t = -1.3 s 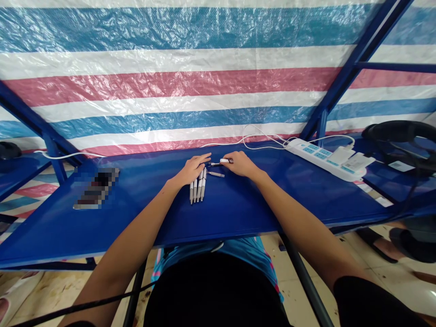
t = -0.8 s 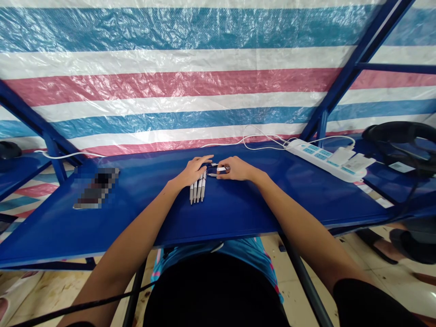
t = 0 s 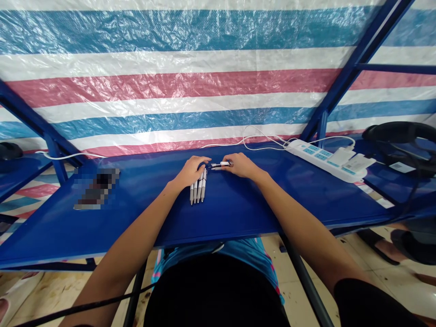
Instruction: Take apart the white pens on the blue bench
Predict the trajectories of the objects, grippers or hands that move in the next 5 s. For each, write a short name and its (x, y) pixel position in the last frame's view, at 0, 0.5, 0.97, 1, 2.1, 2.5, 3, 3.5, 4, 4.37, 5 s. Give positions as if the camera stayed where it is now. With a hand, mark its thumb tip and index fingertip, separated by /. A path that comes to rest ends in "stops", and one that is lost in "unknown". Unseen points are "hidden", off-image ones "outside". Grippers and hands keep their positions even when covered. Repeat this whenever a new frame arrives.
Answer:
white pen with grey grip: (203, 185) (203, 185) (203, 185) (203, 185) (203, 185) (203, 185) (203, 185) (204, 187) (212, 188) (217, 190) (235, 184)
left hand: (202, 165)/(212, 160) (202, 165)/(213, 163) (209, 170)/(218, 174) (209, 170)/(217, 174) (200, 164)/(210, 167) (198, 164)/(209, 167) (193, 166)/(207, 167) (195, 166)/(205, 172) (199, 167)/(199, 166) (200, 172)/(198, 167) (200, 171)/(200, 167)
right hand: (221, 168)/(220, 167) (219, 168)/(219, 165) (225, 159)/(220, 159) (226, 160)/(220, 159) (226, 170)/(223, 167) (225, 170)/(226, 169) (210, 178)/(210, 178) (206, 187)/(204, 187) (206, 187)/(211, 188) (213, 190)/(210, 188) (230, 184)/(235, 178)

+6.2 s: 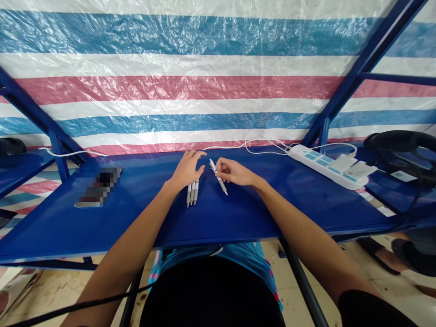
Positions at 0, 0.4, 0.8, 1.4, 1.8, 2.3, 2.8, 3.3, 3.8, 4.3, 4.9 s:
white pen with grey grip: (218, 177) (221, 177) (215, 166) (204, 157) (205, 159) (212, 168) stops
left hand: (202, 166)/(206, 158) (213, 171)/(217, 170) (208, 166)/(210, 167) (216, 159)/(212, 163) (209, 158)/(208, 167) (209, 167)/(212, 170) (211, 166)/(211, 170) (211, 169)/(210, 174) (209, 167)/(210, 170) stops
right hand: (212, 176)/(220, 171) (211, 173)/(220, 165) (216, 167)/(217, 171) (210, 167)/(208, 164) (215, 157)/(214, 165) (215, 170)/(217, 180) (216, 169)/(218, 179) (218, 175)/(223, 183) (213, 166)/(214, 175) (214, 166)/(214, 170) (214, 166)/(218, 175)

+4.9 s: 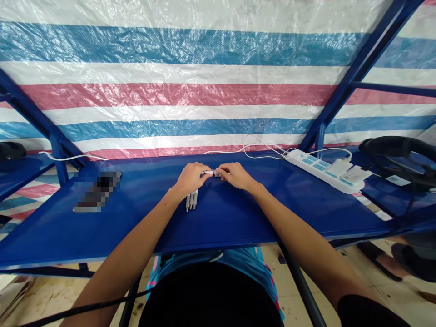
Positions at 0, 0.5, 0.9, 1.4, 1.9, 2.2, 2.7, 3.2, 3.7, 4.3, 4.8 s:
grey pen grip section: hidden hidden hidden hidden hidden hidden hidden (222, 174) (226, 176) (230, 180) (235, 181)
right hand: (213, 170)/(218, 179) (213, 174)/(214, 175) (214, 175)/(215, 177) (214, 171)/(217, 180) (215, 178)/(214, 176) (213, 173)/(217, 180) (216, 178)/(216, 176) (216, 176)/(216, 177) (220, 177)/(220, 179) (226, 182)/(225, 184) (230, 184)/(231, 186)

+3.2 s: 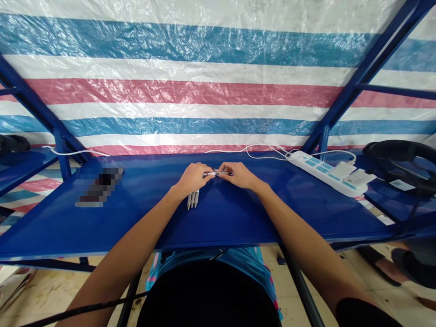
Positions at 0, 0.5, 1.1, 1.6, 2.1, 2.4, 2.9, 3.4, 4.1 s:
grey pen grip section: (223, 174) (228, 176) (232, 180) (237, 180) (243, 180) (246, 179) (242, 181) stops
thin pen ink refill: hidden hidden (222, 178) (225, 179) (228, 180) (231, 182) (226, 185) stops
right hand: (218, 175)/(218, 176) (222, 176)/(221, 178) (227, 181)/(227, 183) (232, 183)/(233, 186) (237, 184)/(238, 185) (241, 183)/(242, 184) (236, 186)/(237, 187) stops

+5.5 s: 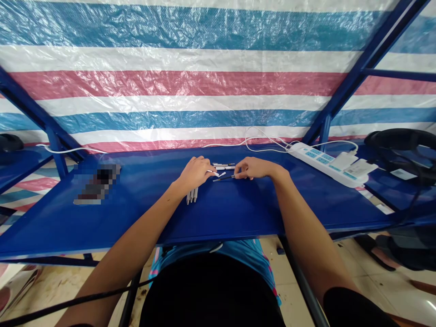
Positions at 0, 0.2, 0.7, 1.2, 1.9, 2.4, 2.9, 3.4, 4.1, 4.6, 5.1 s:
white pen with grey grip: (212, 173) (212, 172) (212, 170) (214, 170) (218, 177) (219, 179) stops
thin pen ink refill: (223, 179) (223, 179) (223, 180) (223, 180) (222, 185) (220, 186) (219, 186) (223, 185) (218, 176) (215, 172) hidden
left hand: (214, 173)/(215, 174) (213, 172)/(215, 173) (212, 170)/(214, 170) (216, 170)/(217, 170) (219, 178)/(222, 177) (221, 180)/(223, 179) (223, 178)/(224, 179) (227, 187)/(224, 186) (223, 177)/(223, 179) (217, 172)/(218, 175) (218, 177)/(218, 179)

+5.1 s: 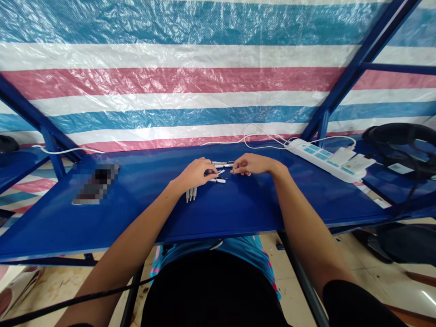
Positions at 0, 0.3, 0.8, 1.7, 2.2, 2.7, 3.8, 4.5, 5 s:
grey pen grip section: (237, 170) (237, 170) (235, 169) (233, 166) (233, 163) (231, 167) (227, 169) (227, 168) (226, 165)
right hand: (230, 176)/(235, 178) (230, 175)/(235, 177) (228, 173)/(232, 176) (229, 168)/(227, 171) (228, 165)/(228, 165) (228, 172)/(227, 171) (226, 173)/(223, 174) (227, 172)/(224, 175) (224, 166)/(226, 170)

